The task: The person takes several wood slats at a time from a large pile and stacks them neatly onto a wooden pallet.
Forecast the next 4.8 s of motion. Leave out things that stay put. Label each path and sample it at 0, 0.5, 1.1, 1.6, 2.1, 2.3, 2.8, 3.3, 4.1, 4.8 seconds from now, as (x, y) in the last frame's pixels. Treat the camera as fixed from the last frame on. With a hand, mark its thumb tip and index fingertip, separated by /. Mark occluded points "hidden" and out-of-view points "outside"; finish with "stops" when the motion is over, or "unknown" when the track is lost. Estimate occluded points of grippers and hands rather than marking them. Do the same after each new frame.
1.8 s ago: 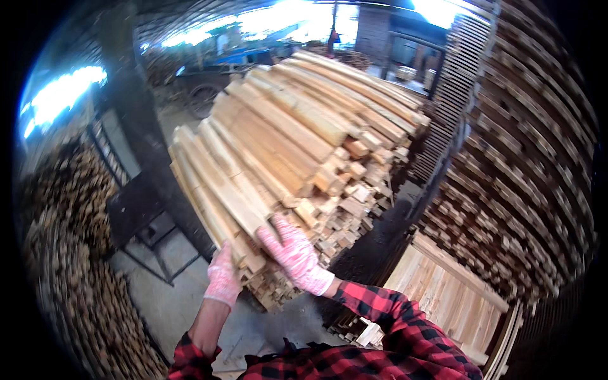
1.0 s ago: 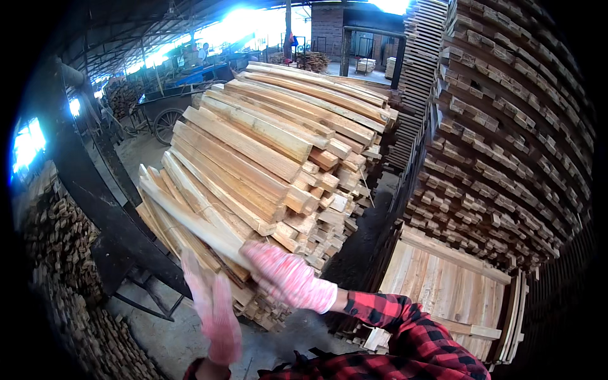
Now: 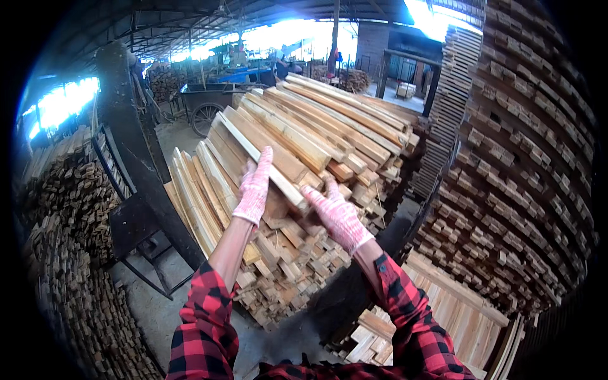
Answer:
pale wood slat: (260, 160) (227, 178) (258, 257) (291, 311) (321, 308) (355, 271) (468, 250) (508, 261) hidden hidden
bundle of wood slats: (271, 166) (237, 175) (275, 252) (308, 306) (355, 314) (413, 280) (490, 263) (524, 275) (502, 343) hidden
left hand: (260, 151)/(258, 160) (222, 175)/(214, 180) (284, 279)/(272, 262) (317, 334)/(325, 313) (345, 341)/(346, 334) (385, 330)/(376, 311) (462, 300)/(464, 273) (499, 295)/(500, 270) (475, 331)/(462, 329) (256, 243)/(230, 234)
right hand: (302, 188)/(328, 179) (242, 178)/(268, 173) (312, 274)/(322, 246) (358, 335)/(356, 297) (393, 327)/(382, 295) (435, 313)/(427, 272) (467, 303)/(482, 275) (490, 307)/(496, 288) (485, 356)/(496, 344) (294, 270)/(292, 238)

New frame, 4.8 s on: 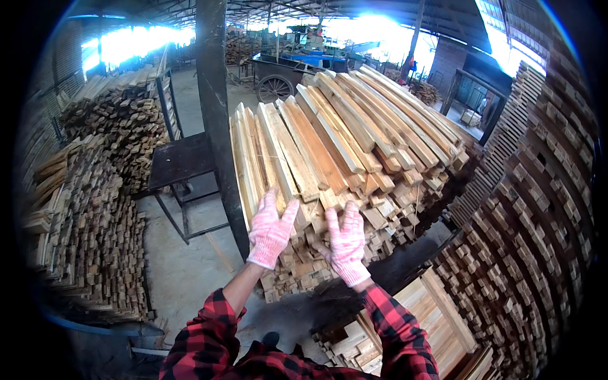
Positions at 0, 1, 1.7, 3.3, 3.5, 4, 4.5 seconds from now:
bundle of wood slats: (299, 157) (298, 147) (336, 246) (417, 348) hidden hidden hidden
whitish wood slat: hidden hidden hidden hidden (443, 335) (447, 341) (430, 322)
left hand: (296, 203)/(274, 189) (274, 133)/(297, 142) (330, 271)/(337, 265) (429, 335)/(413, 325) (429, 329)/(410, 317) (425, 333)/(416, 310) (410, 315)/(405, 298)
right hand: (321, 242)/(331, 209) (311, 139)/(310, 148) (345, 297)/(370, 254) (435, 348)/(436, 354) (442, 357)/(446, 362) (436, 366)/(457, 358) (438, 346)/(446, 346)

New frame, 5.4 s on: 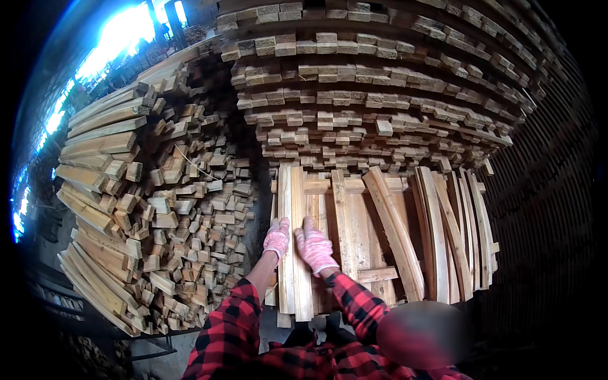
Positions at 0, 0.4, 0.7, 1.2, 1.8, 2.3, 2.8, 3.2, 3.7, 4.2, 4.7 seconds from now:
narrow knotty wood slat: (343, 237) (343, 239) (315, 243) (304, 240) stops
brown wood slat: (396, 233) (396, 233) (396, 233) (394, 226) (392, 217) (320, 244) (314, 239) stops
orange-brown wood slat: hidden hidden hidden hidden hidden hidden (421, 237) (420, 242) (408, 243) (360, 247) (356, 245)
thin pale wood slat: hidden hidden hidden hidden hidden hidden hidden (427, 244) (414, 244) (378, 243) (371, 246)
tan wood slat: hidden hidden hidden hidden hidden (436, 235) (437, 226) (457, 216) (467, 212) (437, 223) (447, 227)
left hand: (285, 217)/(277, 218) (285, 222)/(275, 221) (286, 219)/(275, 218) (279, 219)/(274, 218) (278, 217)/(273, 217) (273, 217)/(269, 216) (366, 222)/(355, 205) (429, 225)/(409, 227) (413, 225)/(399, 228) (367, 227)/(352, 228) (368, 219)/(359, 226)
right hand: (300, 230)/(311, 216) (336, 231)/(357, 209) (313, 214)/(331, 202) (395, 223)/(398, 201) (385, 221)/(390, 196) (313, 223)/(324, 210) (422, 234)/(434, 215) (445, 236)/(456, 211) (446, 240)/(458, 213) (409, 239)/(422, 212) (380, 231)/(389, 221)

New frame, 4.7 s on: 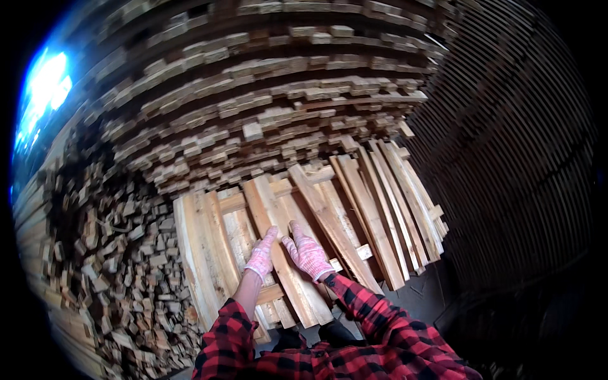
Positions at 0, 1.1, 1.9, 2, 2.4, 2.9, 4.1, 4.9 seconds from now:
orange-brown wood slat: (275, 255) (277, 253) (255, 260) (256, 259) (263, 256) (249, 265) hidden hidden
thin pale wood slat: (292, 252) (293, 250) (269, 255) (269, 254) (278, 251) (263, 261) hidden hidden
tan wood slat: (333, 228) (333, 228) (281, 250) (281, 249) (291, 246) (281, 256) hidden hidden
tan wood slat: (371, 220) (356, 208) (293, 244) (293, 245) (298, 242) (280, 255) hidden hidden
thin pale wood slat: hidden hidden hidden hidden hidden (372, 215) (388, 209) (387, 216)
left hand: (277, 226)/(277, 233) (278, 225)/(279, 228) (249, 239)/(244, 244) (247, 240)/(236, 243) (197, 254)/(191, 262) (191, 263)/(204, 269) (196, 247)/(184, 240) (389, 192)/(377, 198)
right hand: (290, 237)/(300, 222) (344, 215)/(351, 194) (279, 233)/(293, 227) (276, 234)/(291, 227) (290, 233)/(303, 233) (280, 251)/(294, 251) (376, 215)/(383, 206) (403, 214)/(411, 189)

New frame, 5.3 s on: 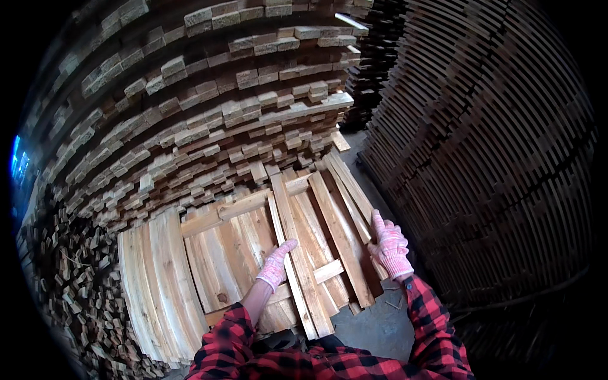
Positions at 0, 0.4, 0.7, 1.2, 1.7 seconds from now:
thin pale wood slat: (291, 266) (296, 261) (297, 259) (300, 257) (302, 255)
light tan wood slat: (300, 255) (300, 255) (300, 255) (313, 257) (311, 250)
light brown wood slat: (340, 239) (340, 239) (340, 239) (342, 231) (343, 225)
reddish wood slat: (363, 209) (362, 213) (370, 225) stops
left hand: (294, 242)/(296, 240) (300, 239)/(296, 237) (300, 236)/(291, 239) (297, 226)/(277, 221) (302, 230)/(293, 234)
right hand: (369, 244)/(376, 214) (365, 238)/(371, 214) (336, 238)/(347, 217) (328, 255)/(336, 226) (338, 236)/(344, 211)

